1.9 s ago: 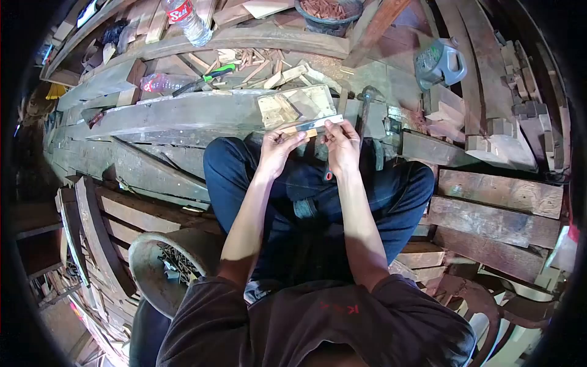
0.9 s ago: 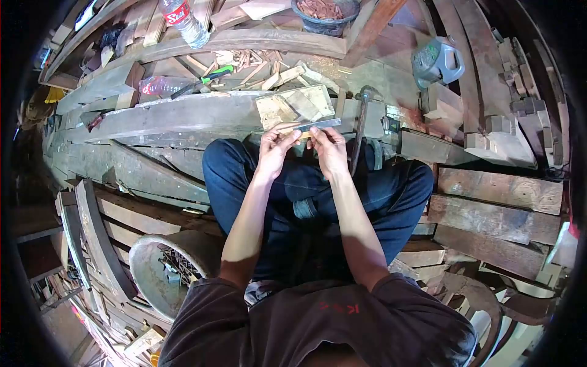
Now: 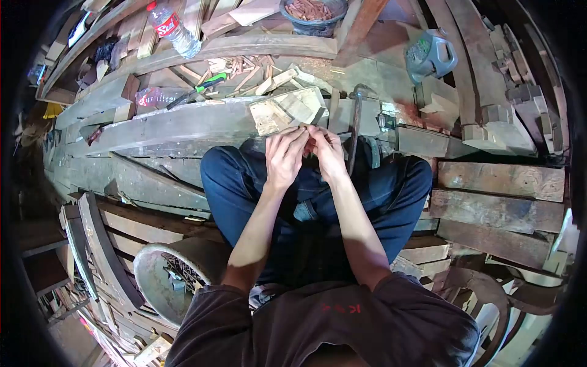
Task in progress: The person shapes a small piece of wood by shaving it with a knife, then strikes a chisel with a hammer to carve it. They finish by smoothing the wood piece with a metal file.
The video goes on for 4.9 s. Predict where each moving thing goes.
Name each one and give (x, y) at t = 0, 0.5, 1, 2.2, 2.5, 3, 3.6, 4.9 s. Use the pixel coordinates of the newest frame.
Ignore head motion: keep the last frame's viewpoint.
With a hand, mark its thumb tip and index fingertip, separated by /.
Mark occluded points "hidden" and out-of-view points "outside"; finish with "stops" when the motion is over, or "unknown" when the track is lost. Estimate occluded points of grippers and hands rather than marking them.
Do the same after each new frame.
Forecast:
small wooden wedge piece: (305, 140) (314, 142) (306, 153) (299, 147) (297, 149) (294, 147) (291, 142) (286, 143)
steel-bladed knife: (315, 119) (320, 117) (302, 126) (284, 125) (280, 126) (281, 123) (273, 117) (267, 118)
left hand: (302, 143)/(307, 132) (296, 152)/(296, 129) (301, 141)/(303, 135) (290, 141)/(295, 140) (283, 143)/(291, 137) (284, 140)/(291, 134) (280, 134)/(287, 131) (270, 137)/(280, 130)
right hand: (313, 125)/(308, 137) (322, 130)/(314, 135) (309, 142)/(305, 144) (296, 150)/(302, 146) (297, 155)/(301, 148) (295, 152)/(300, 145) (295, 149)/(299, 138) (290, 150)/(293, 139)

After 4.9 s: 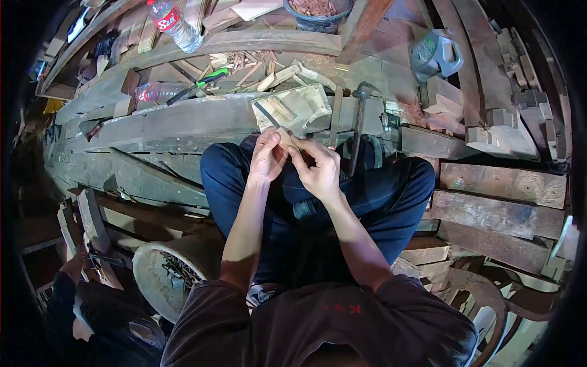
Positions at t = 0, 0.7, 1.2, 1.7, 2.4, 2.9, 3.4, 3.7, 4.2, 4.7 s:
small wooden wedge piece: (288, 142) (285, 147) (284, 148) (291, 157) (300, 155) (301, 157) (297, 155) (296, 155) (295, 155) (273, 137)
steel-bladed knife: (269, 117) (268, 124) (269, 120) (283, 121) (306, 126) (299, 125) (291, 128) (290, 128) (290, 128) (324, 122)
left hand: (272, 135)/(282, 129) (271, 138)/(278, 141) (270, 139)/(280, 140) (282, 143)/(289, 137) (294, 146)/(297, 138) (297, 149)/(299, 141) (292, 150)/(295, 143) (292, 151)/(295, 144) (292, 149)/(293, 141) (264, 122)/(274, 121)
right hand: (292, 150)/(295, 139) (286, 155)/(291, 147) (284, 155)/(289, 148) (298, 154)/(298, 151) (317, 147)/(320, 147) (311, 150)/(317, 148) (307, 152)/(313, 150) (307, 152)/(313, 149) (305, 153)/(312, 151) (327, 139)/(331, 142)

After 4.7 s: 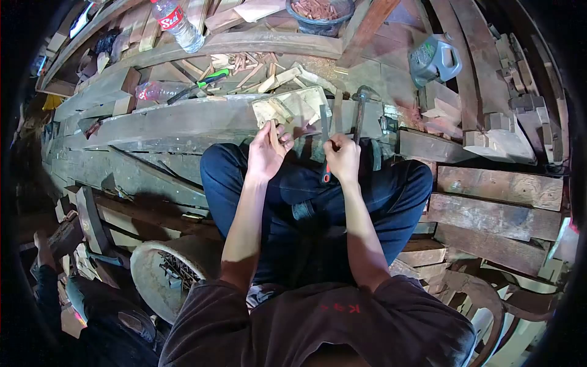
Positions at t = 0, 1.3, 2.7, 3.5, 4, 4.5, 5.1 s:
small wooden wedge piece: (274, 138) (259, 129) (247, 124) (249, 124) (250, 124) (275, 127) (280, 115)
steel-bladed knife: (324, 124) (312, 109) stops
green-handled chisel: (202, 83) (202, 83) (202, 83) (199, 84) (212, 71) (383, 123) (358, 157)
pale wooden block with raised strip: (274, 111) (274, 111) (274, 111) (274, 111) (274, 111) (274, 111) (293, 119)
left hand: (266, 123)/(275, 122) (253, 120)/(269, 117) (239, 126)/(245, 117) (249, 129)/(259, 131) (256, 126)/(246, 124) (276, 129)/(275, 123) (284, 123)/(288, 116)
right hand: (327, 141)/(331, 144) (328, 167)/(335, 167) (247, 82)/(255, 78) (211, 88)/(206, 74) (219, 72)/(226, 69) (386, 140)/(381, 134) (369, 181)/(367, 165)

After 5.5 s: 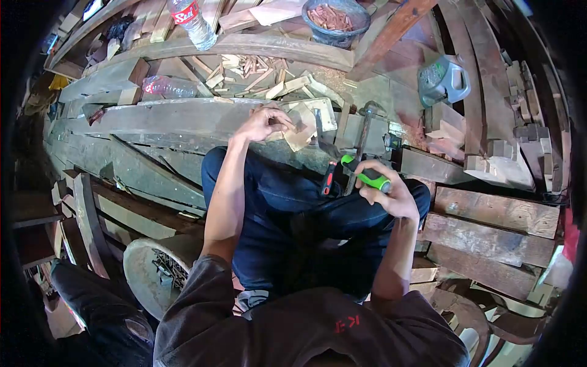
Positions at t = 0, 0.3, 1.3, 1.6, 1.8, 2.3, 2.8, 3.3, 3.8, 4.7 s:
green-handled chisel: (349, 161) (336, 158) (337, 157) (325, 138) (325, 141) (313, 132) (317, 138) (303, 133) (304, 134) (279, 114)
pale wooden block with raised strip: (299, 128) (300, 128) (300, 128) (300, 128) (298, 127) (290, 123) (294, 114) (288, 109) stops
left hand: (285, 131)/(290, 123) (284, 132)/(290, 126) (284, 126)/(294, 122) (282, 125)/(293, 119) (280, 122)/(288, 117) (258, 116)/(267, 108) (269, 121)/(272, 115) (265, 122)/(277, 116) (266, 108)/(266, 100) (273, 113)/(269, 113)
right hand: (361, 190)/(358, 174) (348, 176)/(349, 160) (356, 156)/(348, 145) (334, 137)/(329, 129) (336, 136)/(332, 131) (307, 127)/(304, 125) (324, 126)/(321, 122) (312, 121)/(308, 118) (314, 127)/(311, 123) (286, 116)/(283, 108)

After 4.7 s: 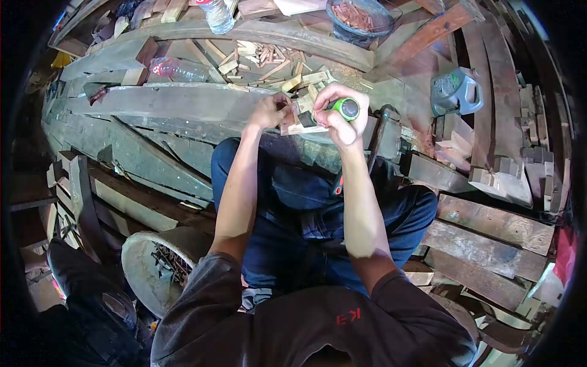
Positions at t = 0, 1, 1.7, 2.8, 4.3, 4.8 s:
green-handled chisel: (325, 114) (337, 111) (328, 110) (342, 108) (330, 111) (328, 111)
right hand: (323, 114)/(319, 105) (373, 99)/(362, 96) (359, 98)/(350, 93) (385, 113)/(376, 103) (371, 114)/(361, 104) (366, 114)/(357, 103)

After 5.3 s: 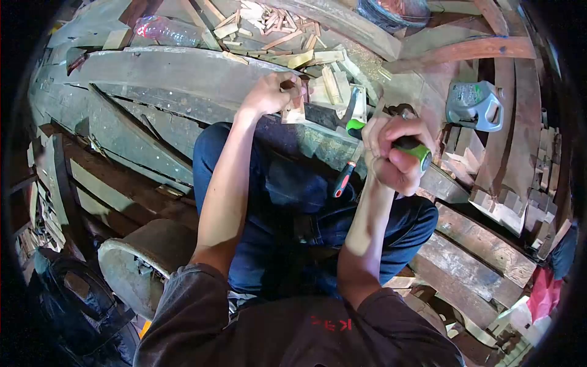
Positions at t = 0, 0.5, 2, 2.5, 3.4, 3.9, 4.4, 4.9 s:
green-handled chisel: (356, 128) (356, 145) (357, 132) stops
left hand: (303, 90)/(298, 90) (293, 83)/(287, 86) (302, 85)/(298, 87) (302, 88)/(294, 96) (315, 96)/(298, 97) (316, 95)/(300, 98) stops
right hand: (398, 157)/(392, 137) (389, 177)/(385, 155) (392, 167)/(388, 139) (395, 167)/(390, 142) (406, 165)/(399, 141) (403, 165)/(398, 140) (401, 163)/(397, 140) (403, 170)/(398, 144)

